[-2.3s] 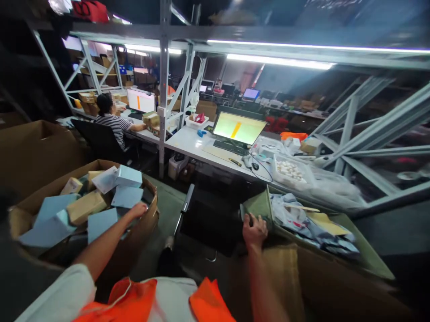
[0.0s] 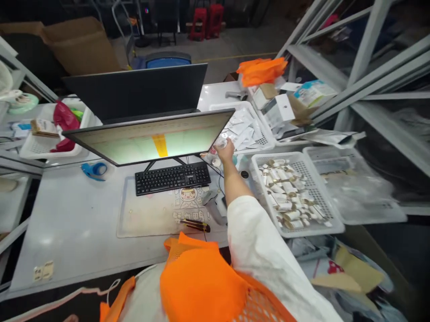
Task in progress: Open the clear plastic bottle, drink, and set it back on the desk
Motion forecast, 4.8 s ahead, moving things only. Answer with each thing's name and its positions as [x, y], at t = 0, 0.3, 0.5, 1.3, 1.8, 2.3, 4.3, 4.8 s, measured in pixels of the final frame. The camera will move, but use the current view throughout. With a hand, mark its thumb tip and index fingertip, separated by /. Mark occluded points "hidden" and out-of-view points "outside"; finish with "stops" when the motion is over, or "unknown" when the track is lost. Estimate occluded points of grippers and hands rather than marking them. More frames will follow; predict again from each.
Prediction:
clear plastic bottle: [220, 146] [247, 155] [177, 252] outside outside outside hidden hidden
white bottle cap: hidden [260, 145] [167, 223] outside outside outside hidden hidden
right hand: [215, 144]/[227, 137] [232, 153]/[247, 145] [169, 263]/[174, 216] outside outside outside unknown

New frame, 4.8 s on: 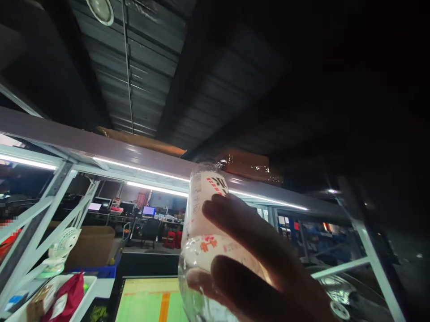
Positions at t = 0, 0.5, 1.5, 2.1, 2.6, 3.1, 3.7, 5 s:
white bottle cap: hidden hidden outside outside outside outside [228, 318] [206, 318]

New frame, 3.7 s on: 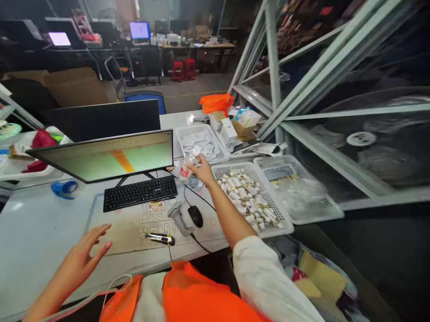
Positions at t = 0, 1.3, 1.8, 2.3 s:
clear plastic bottle: [189, 168] [179, 161] [179, 161] hidden
white bottle cap: [198, 161] [181, 153] [181, 153] hidden
left hand: [107, 244]/[107, 226] [119, 237]/[120, 234] [176, 198]/[175, 199] [214, 121]/[215, 124]
right hand: [185, 166]/[191, 157] [223, 171]/[230, 167] [252, 162]/[254, 163] [249, 155]/[251, 155]

